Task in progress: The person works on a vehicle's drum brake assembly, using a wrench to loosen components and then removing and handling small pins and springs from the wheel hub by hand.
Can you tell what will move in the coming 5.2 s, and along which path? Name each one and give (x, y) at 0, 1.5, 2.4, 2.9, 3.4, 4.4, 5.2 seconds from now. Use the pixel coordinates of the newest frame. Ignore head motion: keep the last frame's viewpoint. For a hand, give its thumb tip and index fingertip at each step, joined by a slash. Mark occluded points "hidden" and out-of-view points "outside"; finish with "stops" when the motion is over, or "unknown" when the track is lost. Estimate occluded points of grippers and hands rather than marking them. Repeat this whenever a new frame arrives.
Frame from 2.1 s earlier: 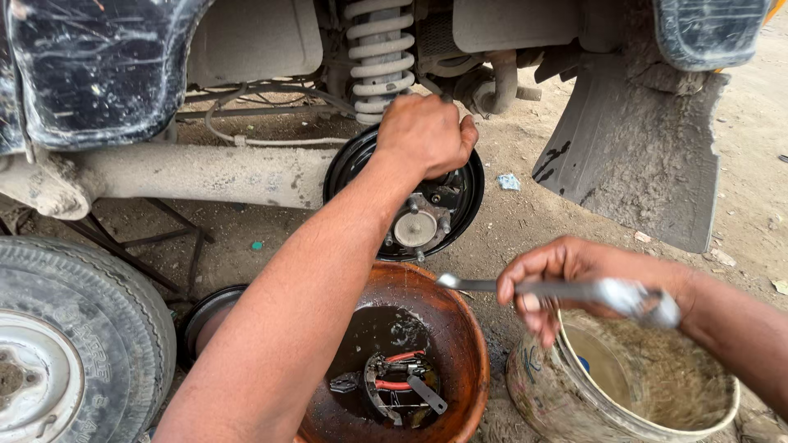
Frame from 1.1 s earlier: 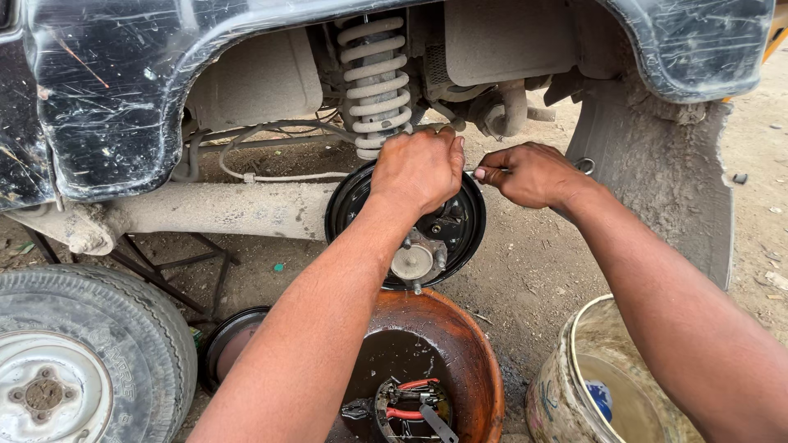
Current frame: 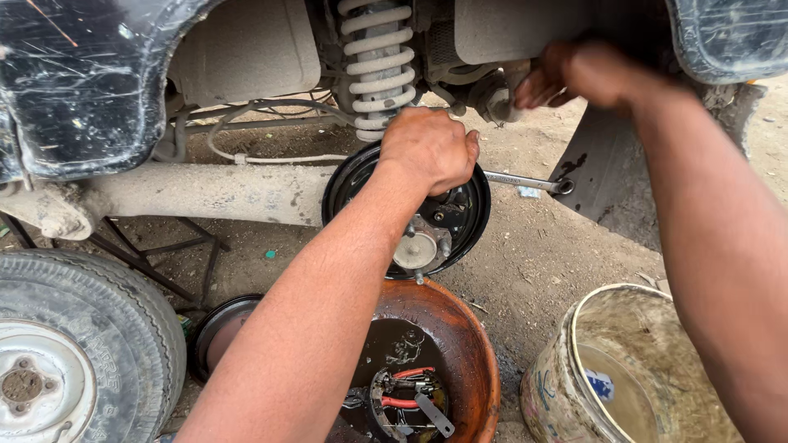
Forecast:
silver double-ended ring wrench: (511, 180) (506, 186) (483, 162) (488, 160) (505, 168) (495, 195) (489, 157)
left hand: (475, 135)/(435, 165) (467, 138)/(445, 161) (471, 134)/(434, 159) (483, 144)/(432, 162) (485, 143)/(432, 162) (479, 138)/(433, 158) (489, 145)/(432, 159)
right hand: (542, 77)/(513, 108) (515, 156)/(513, 168) (484, 160)/(492, 165) (498, 140)/(515, 171) (514, 145)/(515, 163) (483, 195)/(478, 199) (481, 191)/(479, 203)

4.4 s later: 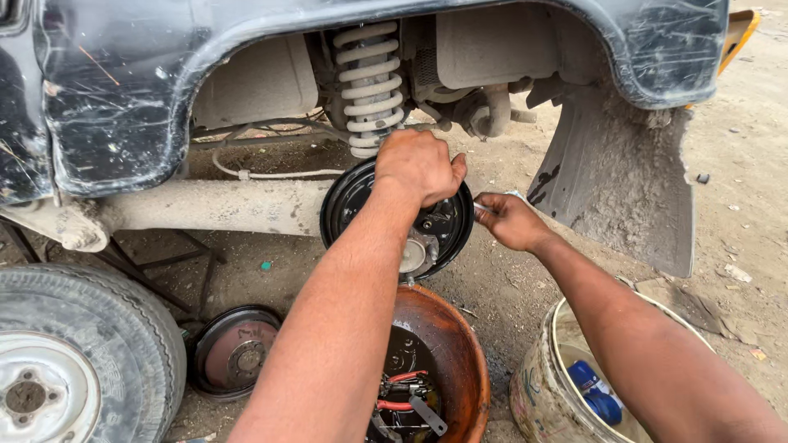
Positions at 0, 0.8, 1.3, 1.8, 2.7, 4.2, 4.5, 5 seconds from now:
silver double-ended ring wrench: (481, 207) (476, 167) (472, 137) (477, 148) (405, 358) stops
left hand: (465, 156)/(424, 174) (475, 162)/(423, 175) (476, 158)/(430, 161) (475, 159)/(427, 165) (439, 144)/(455, 116) (430, 143)/(431, 96) stops
right hand: (471, 208)/(467, 211) (470, 204)/(468, 215) (487, 142)/(503, 128) (480, 149)/(497, 139) (449, 321)/(452, 322) (427, 168)/(432, 167) (432, 165)/(440, 159) (424, 163)/(432, 159)

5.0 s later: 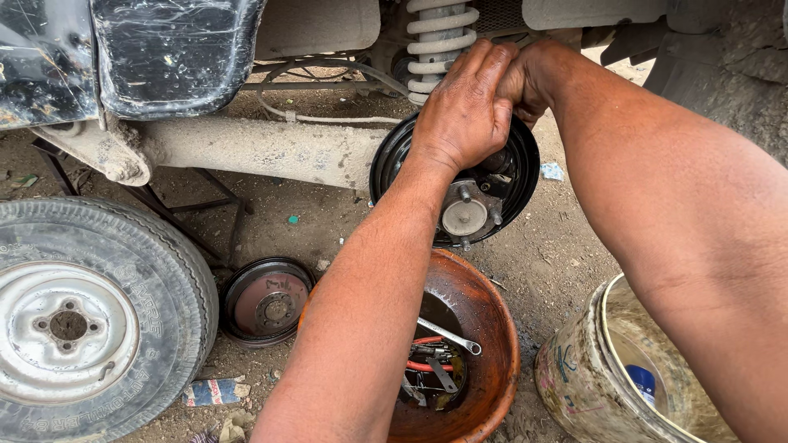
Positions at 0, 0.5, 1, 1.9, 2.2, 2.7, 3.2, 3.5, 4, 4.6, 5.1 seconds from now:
silver double-ended ring wrench: (435, 327) (435, 327) (435, 327) (435, 327) (435, 327) (435, 327) (435, 327) (435, 327) (435, 327) (481, 307) (634, 252)
left hand: (498, 101)/(510, 43) (498, 101)/(511, 44) (500, 102)/(513, 46) (491, 107)/(512, 54) (496, 109)/(517, 55) (491, 107)/(514, 58) (491, 110)/(515, 58) (494, 107)/(518, 59) (526, 130)/(490, 135) (526, 147)/(492, 137) (530, 151)/(509, 104)
right hand: (478, 124)/(488, 120) (480, 128)/(488, 128) (478, 125)/(487, 122) (463, 131)/(472, 141) (457, 125)/(470, 135) (459, 126)/(476, 134) (472, 135)/(477, 136) (476, 131)/(480, 136) (454, 300)/(459, 281) (456, 308)/(454, 309) (526, 271)/(517, 270)

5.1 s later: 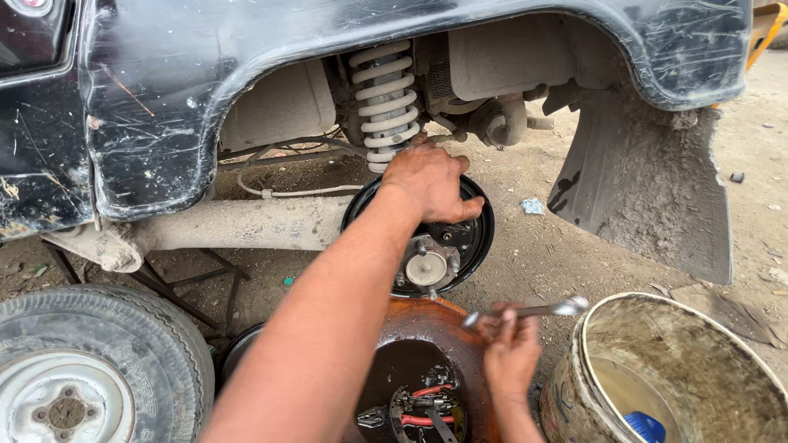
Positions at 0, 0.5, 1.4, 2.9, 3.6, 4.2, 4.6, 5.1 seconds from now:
silver double-ended ring wrench: (527, 311) (543, 134) (510, 119) (515, 172) (518, 146) (502, 133) (519, 214) (466, 379)
left hand: (480, 210)/(459, 168) (479, 225)/(459, 154) (477, 210)/(450, 132) (484, 203)/(454, 147) (484, 206)/(445, 170) (488, 209)/(446, 172) (489, 206)/(448, 161) (482, 184)/(451, 180)
right hand: (505, 314)/(497, 313) (516, 134)/(503, 139) (488, 113)/(477, 132) (511, 156)/(498, 159) (505, 137)/(503, 136) (495, 125)/(497, 124) (515, 194)/(501, 193) (463, 358)/(467, 363)

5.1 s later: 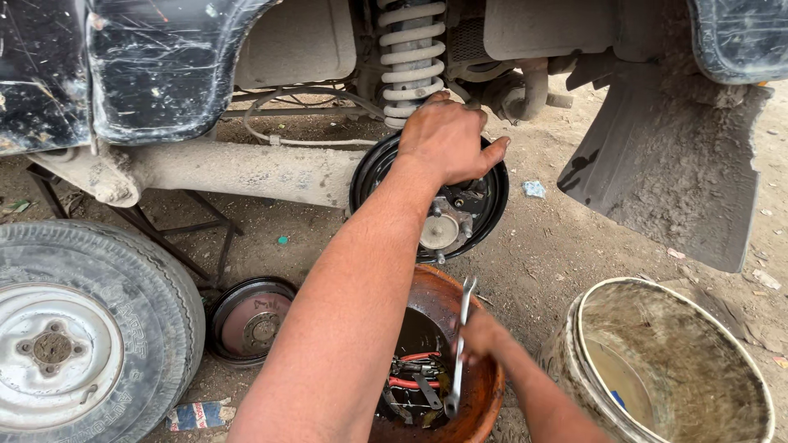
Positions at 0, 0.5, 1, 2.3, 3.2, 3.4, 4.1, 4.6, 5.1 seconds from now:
silver double-ended ring wrench: (461, 345) (418, 364) stops
left hand: (500, 147)/(465, 142) (466, 122)/(475, 98) (466, 126)/(471, 104) (464, 127)/(472, 116) stops
right hand: (454, 327)/(458, 332) (485, 138)/(476, 146) (461, 146)/(456, 153) (461, 153)/(464, 156) (467, 154)/(457, 157) (458, 155)/(457, 156) (466, 152)/(458, 152) (475, 144)/(461, 142) (471, 138)/(457, 140)

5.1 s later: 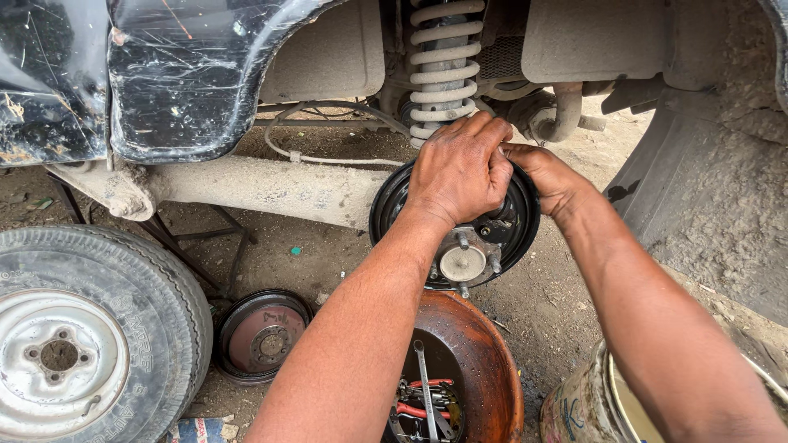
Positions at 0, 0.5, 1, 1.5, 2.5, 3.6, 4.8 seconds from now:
silver double-ended ring wrench: (426, 395) (426, 395) (426, 395) (426, 395) (420, 393) (587, 96) (579, 152)
left hand: (497, 151)/(503, 135) (494, 152)/(501, 137) (495, 151)/(499, 137) (493, 149)/(500, 137) (497, 150)/(504, 139) (528, 181)/(499, 118) (542, 194)/(487, 133)
right hand: (497, 156)/(482, 157) (497, 179)/(490, 182) (515, 116)/(503, 121) (563, 317)/(526, 288) (410, 372)/(417, 362) (553, 94)/(556, 92) (580, 138)/(570, 143)

